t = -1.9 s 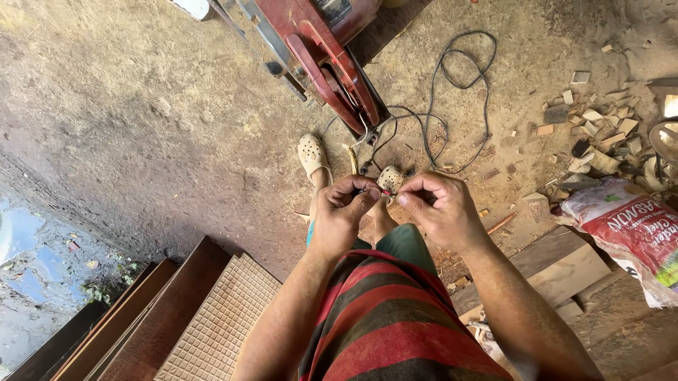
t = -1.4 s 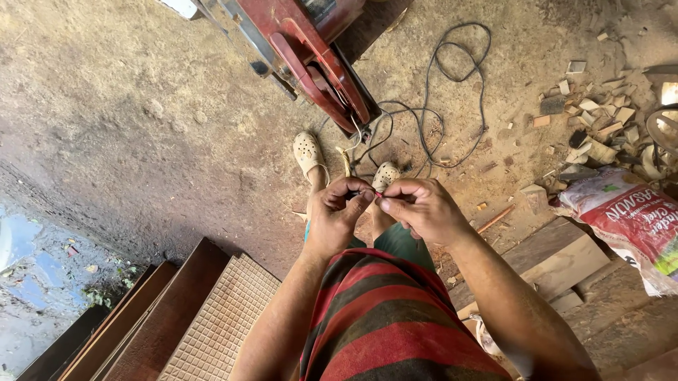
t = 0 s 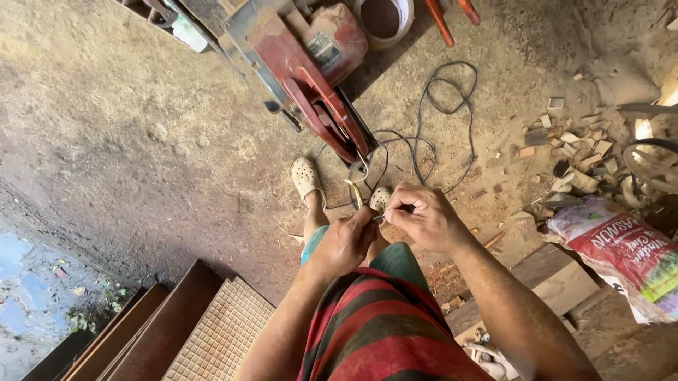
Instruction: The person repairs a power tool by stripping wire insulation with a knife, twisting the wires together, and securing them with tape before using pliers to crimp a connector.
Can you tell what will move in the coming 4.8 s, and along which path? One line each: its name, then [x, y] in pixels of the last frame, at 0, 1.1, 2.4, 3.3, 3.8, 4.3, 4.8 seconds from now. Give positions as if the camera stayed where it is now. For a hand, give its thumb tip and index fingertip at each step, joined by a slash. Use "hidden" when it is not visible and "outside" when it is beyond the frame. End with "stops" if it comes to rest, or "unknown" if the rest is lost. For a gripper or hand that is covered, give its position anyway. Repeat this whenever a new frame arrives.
orange-handled pincer pliers: [450, 13] outside [452, 194] [449, 197] [465, 195] [455, 185] [445, 191]
thin power tool wires: [373, 214] [358, 174] [401, 184] [395, 182] [409, 189] [395, 175] [393, 173]
left hand: [376, 229]/[373, 226] [358, 182]/[361, 185] [401, 188]/[405, 191] [402, 184]/[402, 188] [402, 205]/[403, 210] [397, 181]/[394, 190] [390, 185]/[386, 189]
right hand: [387, 212]/[393, 218] outside [479, 221]/[478, 199] [480, 222]/[475, 199] [511, 184]/[506, 182] [485, 208]/[502, 195] [474, 215]/[490, 204]

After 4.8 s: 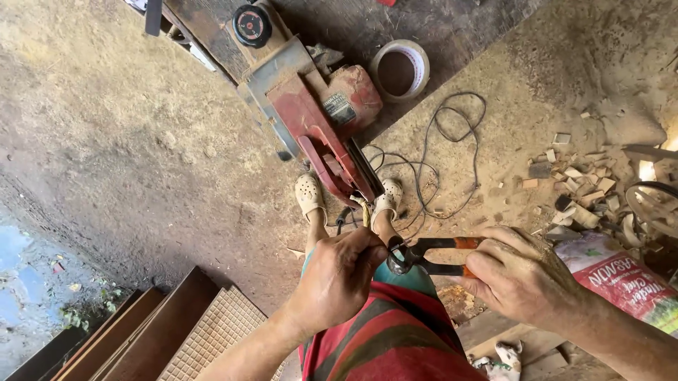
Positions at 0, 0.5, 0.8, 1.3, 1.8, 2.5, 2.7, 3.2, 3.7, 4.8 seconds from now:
orange-handled pincer pliers: [434, 256] [462, 232] [469, 223] [409, 221] [412, 231] [476, 75] [420, 14] [446, 43] stops
thin power tool wires: [383, 243] [400, 249] [394, 239] [350, 213] [359, 237] [363, 214] [366, 220] [376, 216] [379, 221] [376, 223]
left hand: [379, 254]/[375, 259] [394, 260]/[395, 265] [376, 253]/[380, 257] [346, 232]/[346, 236] [354, 265]/[360, 265] [358, 227]/[359, 230] [366, 227]/[365, 229] [372, 228]/[379, 217] [377, 228]/[378, 224] [378, 230]/[379, 223]
right hand: [460, 281]/[476, 273] [478, 221]/[520, 221] [478, 212]/[525, 213] [452, 247]/[453, 231] [452, 221]/[475, 217] [486, 110]/[508, 124] [430, 46]/[448, 43] [393, 199]/[392, 203] [413, 221]/[404, 216] [411, 215]/[403, 219]

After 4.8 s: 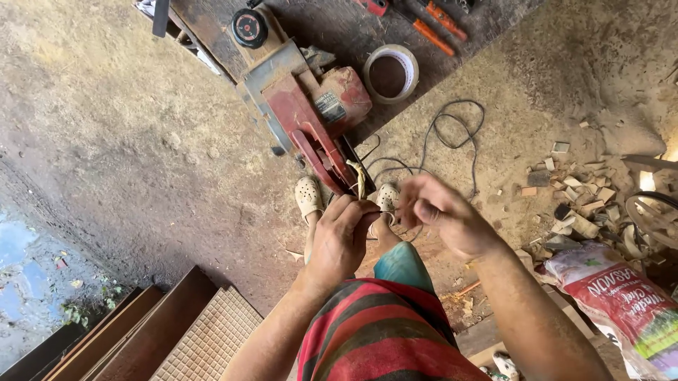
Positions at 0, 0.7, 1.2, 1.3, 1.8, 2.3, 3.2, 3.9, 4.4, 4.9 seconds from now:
thin power tool wires: [373, 210] [380, 213] [376, 216] [381, 210] [378, 211] [378, 215] [367, 202] [387, 207] stops
small red wire connector: hidden hidden hidden hidden hidden hidden [413, 206] [401, 214] [401, 224] [406, 215]
left hand: [374, 216]/[375, 209] [377, 219]/[377, 212] [373, 218]/[376, 212] [376, 219]/[379, 212] [370, 213]/[377, 210] [376, 220]/[355, 165] [382, 217]/[382, 196] [392, 214]/[388, 212] [391, 218]/[398, 220] [389, 218]/[396, 214]
right hand: [407, 202]/[399, 207] [397, 204]/[389, 219] [413, 207]/[403, 210] [403, 205]/[397, 216] [397, 220]/[403, 222] [388, 214]/[380, 212] [418, 197]/[415, 195] [411, 220]/[407, 213] [420, 219]/[409, 223] [423, 208]/[410, 213]

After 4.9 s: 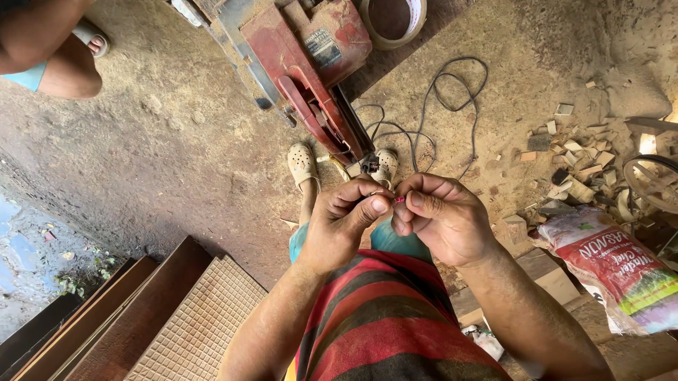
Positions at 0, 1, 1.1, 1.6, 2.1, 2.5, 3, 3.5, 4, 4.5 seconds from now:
left hand: [383, 202]/[390, 198] [388, 196]/[395, 186] [388, 196]/[396, 187] [389, 197]/[395, 195] [395, 197]/[394, 192] [393, 196]/[394, 189] [388, 192]/[387, 184] [386, 194]/[388, 185] [384, 201]/[387, 187] [380, 202]/[381, 185]
right hand: [419, 193]/[405, 197] [413, 194]/[403, 188] [412, 195]/[403, 190] [408, 199]/[403, 197] [407, 192]/[405, 186] [405, 185]/[402, 182] [400, 194]/[399, 177] [402, 193]/[398, 187] [408, 191]/[401, 191] [396, 194]/[393, 193]

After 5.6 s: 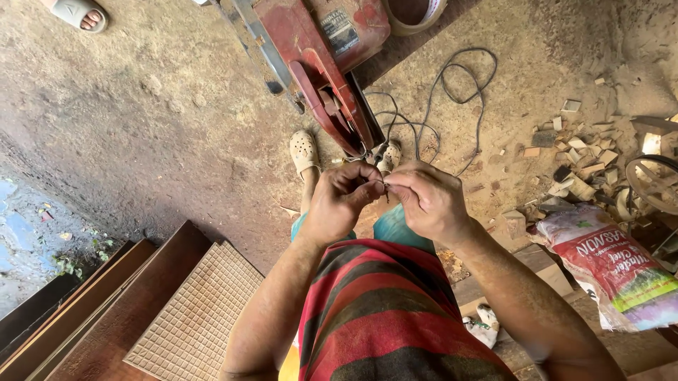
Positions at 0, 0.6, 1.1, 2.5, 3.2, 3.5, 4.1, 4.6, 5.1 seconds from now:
thin power tool wires: [381, 184] [380, 185] [380, 182] [380, 185] [380, 193] [382, 196] [391, 201] [386, 191] [385, 197]
small red wire connector: hidden [387, 187] hidden [390, 193] [388, 205] [391, 204] [395, 202] stops
left hand: [379, 186]/[381, 185] [381, 195]/[375, 184] [378, 198]/[376, 179] [372, 195]/[379, 180] [385, 211]/[382, 197] [379, 210]/[380, 205] [388, 216]/[390, 207] [383, 214]/[387, 210] [386, 210]/[384, 203]
right hand: [393, 183]/[391, 179] [392, 190]/[390, 184] [390, 192]/[389, 185] [399, 193]/[394, 188] [394, 208]/[389, 195] [394, 204]/[392, 197] [398, 206]/[403, 203] [404, 205]/[399, 195] [404, 205]/[403, 196]

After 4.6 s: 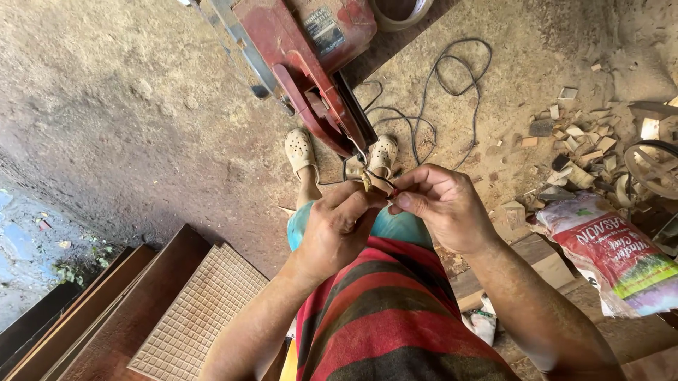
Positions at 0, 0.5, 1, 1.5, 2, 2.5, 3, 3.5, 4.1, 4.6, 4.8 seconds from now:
thin power tool wires: [381, 184] [381, 190] [379, 191] [378, 185] [385, 188] [380, 178] [352, 155] [356, 166] [327, 158] [323, 148] [329, 132]
left hand: [378, 208]/[382, 204] [382, 204]/[379, 196] [380, 200]/[378, 191] [381, 204]/[383, 194] [387, 197]/[385, 190] [370, 184]/[377, 174] [350, 178]/[357, 172] [361, 178]/[359, 174] [325, 175]/[333, 162] [324, 161]/[324, 153] [324, 151]/[326, 135]
right hand: [401, 198]/[395, 188] [401, 197]/[400, 188] [399, 196]/[397, 183] [397, 204]/[386, 191] [397, 193]/[399, 186] [399, 168]/[396, 169] [422, 147]/[422, 147] [374, 183]/[370, 174] outside outside outside

